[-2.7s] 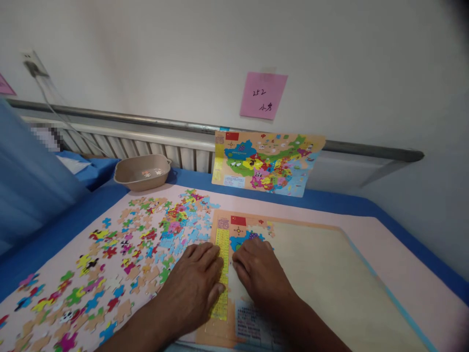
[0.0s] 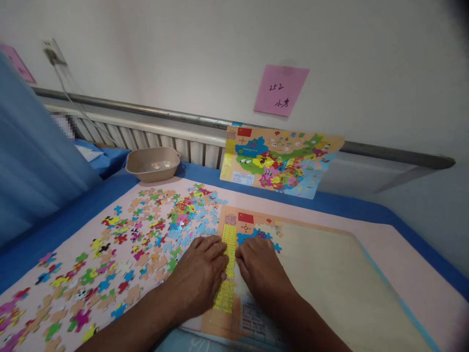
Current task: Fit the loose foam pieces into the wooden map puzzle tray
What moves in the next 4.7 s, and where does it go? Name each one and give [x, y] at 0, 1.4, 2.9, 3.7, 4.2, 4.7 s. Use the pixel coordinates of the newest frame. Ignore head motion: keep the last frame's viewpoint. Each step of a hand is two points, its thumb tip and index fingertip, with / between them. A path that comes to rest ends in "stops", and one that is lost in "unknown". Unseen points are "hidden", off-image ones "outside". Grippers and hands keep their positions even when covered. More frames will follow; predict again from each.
left hand: [223, 270]/[229, 268] [223, 271]/[225, 275] stops

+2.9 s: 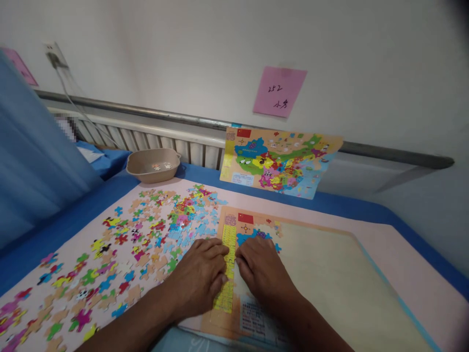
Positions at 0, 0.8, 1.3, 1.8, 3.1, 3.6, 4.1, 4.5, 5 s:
left hand: [222, 274]/[224, 277] [224, 274]/[226, 277] [225, 272]/[225, 275] [228, 273]/[226, 277] [227, 269]/[228, 274] [228, 267]/[226, 275] [229, 264]/[227, 273] stops
right hand: [239, 256]/[239, 262] [238, 255]/[239, 262] [239, 254]/[239, 261] [239, 255]/[239, 262] [237, 254]/[239, 262] [239, 255]/[239, 263] [239, 254]/[239, 261] [240, 252]/[239, 259] [248, 249]/[248, 259]

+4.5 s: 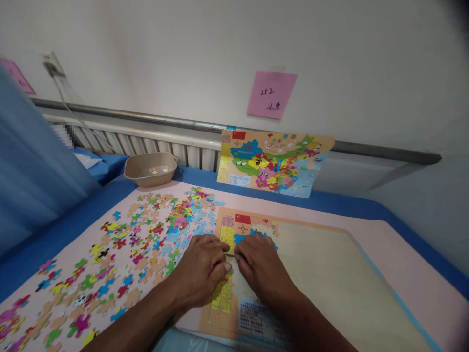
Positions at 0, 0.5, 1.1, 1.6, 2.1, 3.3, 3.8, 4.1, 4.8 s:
yellow jigsaw puzzle piece: [230, 256] [234, 253] [228, 257] [225, 258] [228, 250] [220, 237] [227, 234] stops
left hand: [226, 262]/[224, 271] [226, 262]/[223, 271] [222, 254]/[220, 258] [224, 256]/[218, 253] [224, 255]/[223, 250] [209, 233]/[213, 240] [220, 231]/[220, 241] stops
right hand: [237, 253]/[237, 260] [245, 249]/[245, 259] [236, 253]/[238, 265] [235, 254]/[232, 259] [238, 252]/[235, 256] [249, 249]/[238, 245] stops

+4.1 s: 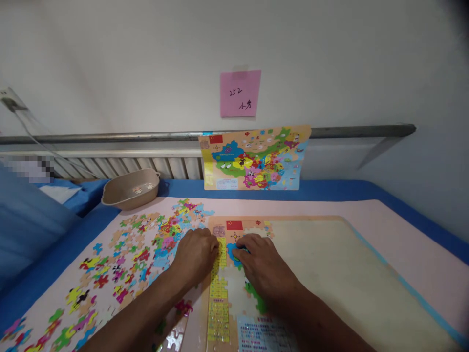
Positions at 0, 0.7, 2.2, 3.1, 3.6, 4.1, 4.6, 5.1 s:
yellow jigsaw puzzle piece: [220, 247] [220, 247] [225, 249] hidden hidden hidden hidden [226, 264]
left hand: [213, 244]/[212, 254] [214, 243]/[213, 253] [215, 248]/[226, 254] [222, 248]/[226, 257] [210, 260]/[213, 261] [217, 263]/[216, 267] [218, 264]/[217, 268] [221, 265]/[219, 270]
right hand: [243, 260]/[232, 257] [243, 260]/[232, 257] [241, 259]/[229, 256] [240, 260]/[228, 256] [232, 264]/[229, 256] stops

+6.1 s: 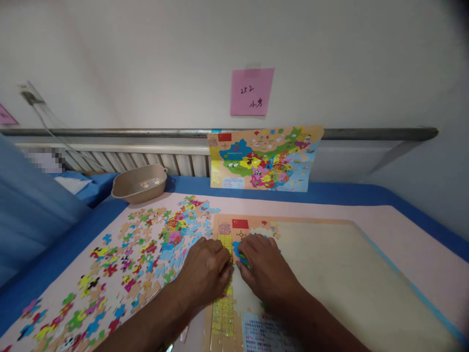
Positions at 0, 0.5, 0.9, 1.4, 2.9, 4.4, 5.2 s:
left hand: [225, 264]/[223, 268] [217, 245]/[222, 252] [220, 246]/[224, 250] [226, 259]/[224, 266] [230, 264]/[227, 275] [225, 244]/[223, 251] [228, 247]/[225, 255]

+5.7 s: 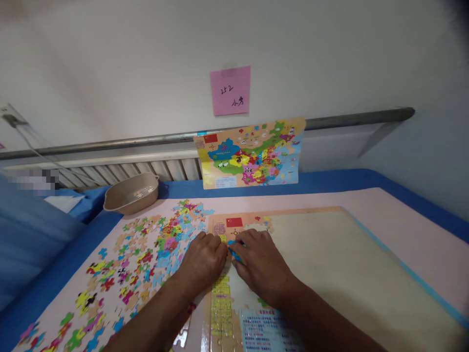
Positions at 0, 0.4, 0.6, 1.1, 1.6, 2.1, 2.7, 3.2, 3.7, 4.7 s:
yellow jigsaw puzzle piece: hidden hidden hidden hidden hidden [223, 238] [225, 241] [223, 241] [215, 230] [201, 247]
left hand: [224, 247]/[222, 256] [224, 247]/[222, 257] [224, 248]/[222, 257] [224, 247]/[222, 257] [223, 245]/[221, 256] [216, 240]/[218, 246] [214, 241]/[220, 248] [213, 239]/[224, 241] [204, 227]/[214, 228] [185, 250]/[192, 248]
right hand: [232, 257]/[232, 253] [233, 259]/[232, 254] [233, 259]/[232, 254] [233, 258]/[232, 254] [234, 248]/[234, 250] [227, 241]/[230, 247] [227, 239]/[232, 249] [229, 238]/[231, 245] [234, 235]/[234, 242] [236, 230]/[236, 237]

